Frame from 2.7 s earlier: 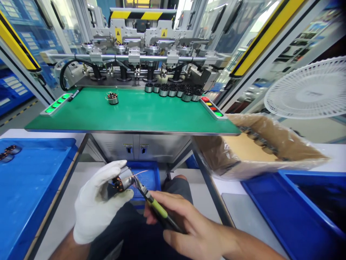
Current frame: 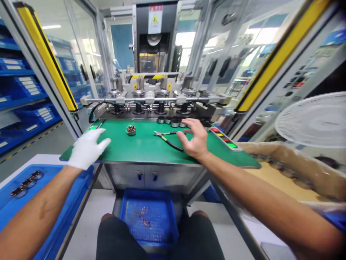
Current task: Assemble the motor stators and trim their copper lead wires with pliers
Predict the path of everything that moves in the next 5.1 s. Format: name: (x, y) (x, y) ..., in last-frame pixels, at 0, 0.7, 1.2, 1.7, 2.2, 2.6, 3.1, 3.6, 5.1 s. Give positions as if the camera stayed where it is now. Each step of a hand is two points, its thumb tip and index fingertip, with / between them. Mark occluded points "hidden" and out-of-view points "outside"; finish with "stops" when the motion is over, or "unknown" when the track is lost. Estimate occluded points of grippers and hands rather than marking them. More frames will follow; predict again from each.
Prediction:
copper-wound stator: (131, 131) (144, 179) (163, 202) (151, 196) (155, 206) (159, 218) (163, 224) (159, 223) (169, 247)
left hand: (108, 139)/(103, 129) (152, 183)/(148, 168) (158, 207)/(165, 196) (161, 202)/(156, 185) (165, 216)/(158, 196) (167, 225)/(153, 193) (167, 230)/(156, 200) (170, 229)/(163, 206) (173, 258)/(180, 237)
right hand: (176, 132)/(179, 124) (171, 189)/(172, 177) (171, 225)/(174, 217) (185, 249)/(176, 241) (169, 245)/(169, 240) (182, 222)/(185, 233) (183, 212)/(183, 212) (190, 243)/(190, 210) outside/(178, 237)

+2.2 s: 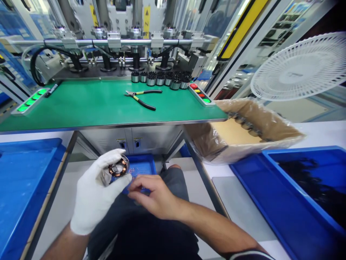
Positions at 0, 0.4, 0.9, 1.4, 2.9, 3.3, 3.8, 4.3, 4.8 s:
copper-wound stator: (118, 167) (119, 176) (125, 180) (123, 180) (127, 197) (122, 196) (118, 190) (124, 184) (127, 181)
left hand: (127, 173)/(119, 157) (129, 180)/(109, 154) (130, 184)/(117, 161) (132, 183)/(125, 165) (131, 204)/(138, 188) (133, 204)/(137, 192) (126, 190)/(120, 178) (108, 178)/(129, 181) (107, 173)/(127, 171)
right hand: (131, 195)/(132, 191) (139, 176)/(142, 184) (141, 167)/(143, 167) (139, 192)/(146, 163) (133, 214)/(129, 189) (130, 210)/(130, 206) (131, 199)/(128, 198) (136, 188)/(135, 190) (142, 184)/(139, 187)

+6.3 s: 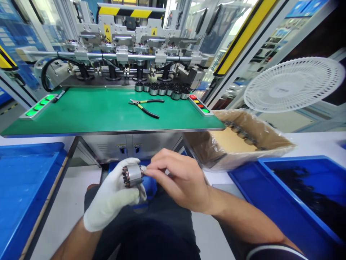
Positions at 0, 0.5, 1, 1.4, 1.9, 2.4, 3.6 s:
cutting pliers with green-black handles: (144, 105) (144, 105) (144, 105) (140, 104) (156, 193) (147, 200) (152, 203)
copper-wound stator: (132, 175) (136, 184) (130, 179) (116, 180) (115, 177) (116, 177) (122, 182)
left hand: (139, 190)/(141, 165) (140, 193)/(141, 170) (132, 190)/(132, 175) (121, 187)/(115, 171) (114, 178)/(115, 168) (116, 181)/(116, 170) (125, 194)/(116, 173)
right hand: (148, 172)/(148, 175) (142, 174)/(146, 177) (138, 149)/(141, 148) (137, 113)/(144, 107) (164, 205)/(148, 181) (157, 220)/(135, 187) (170, 229)/(151, 191)

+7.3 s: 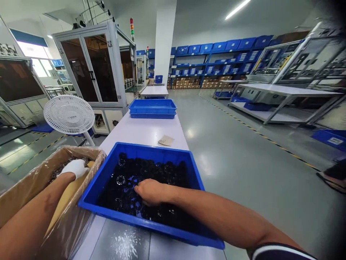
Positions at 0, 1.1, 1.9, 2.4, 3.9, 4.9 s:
left hand: (98, 152)/(93, 154) outside outside outside/(78, 241) outside outside
right hand: (143, 200)/(140, 194) outside outside (95, 230)/(94, 209) outside (90, 250)/(85, 235)

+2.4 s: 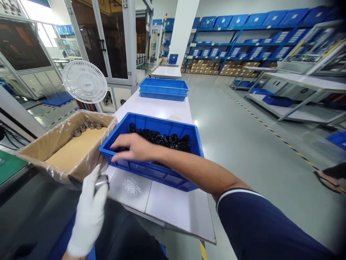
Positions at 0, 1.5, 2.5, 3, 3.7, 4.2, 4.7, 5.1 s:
steel stator core: (102, 183) (98, 216) outside outside hidden hidden hidden hidden
black plastic insulator cap: hidden (105, 214) outside outside hidden hidden hidden hidden
steel stator core: hidden hidden hidden hidden hidden (106, 169) (106, 192) (107, 192)
black plastic insulator cap: hidden hidden hidden hidden hidden (119, 163) (111, 191) (114, 189)
left hand: (108, 186)/(102, 169) (118, 217)/(101, 190) (10, 208)/outside outside (91, 130)/(86, 133) (113, 172)/(110, 155) (122, 194)/(110, 172) (123, 194)/(111, 171)
right hand: (115, 163)/(113, 152) (108, 222)/(101, 205) (115, 167)/(111, 158) (144, 157)/(139, 156) (146, 158)/(142, 158) (117, 170)/(122, 163) (119, 195)/(109, 183) (119, 198)/(113, 183)

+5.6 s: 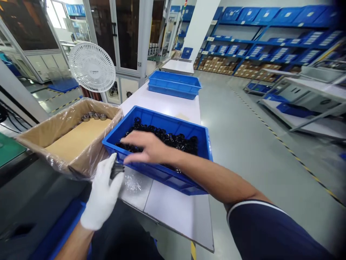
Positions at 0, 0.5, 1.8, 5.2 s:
steel stator core: (117, 170) (114, 177) (102, 190) hidden
left hand: (121, 176)/(117, 159) (115, 179)/(116, 167) (119, 192)/(107, 169) (123, 186)/(109, 157)
right hand: (126, 158)/(125, 143) (157, 134)/(159, 133) (119, 200)/(111, 188) (118, 192)/(110, 177)

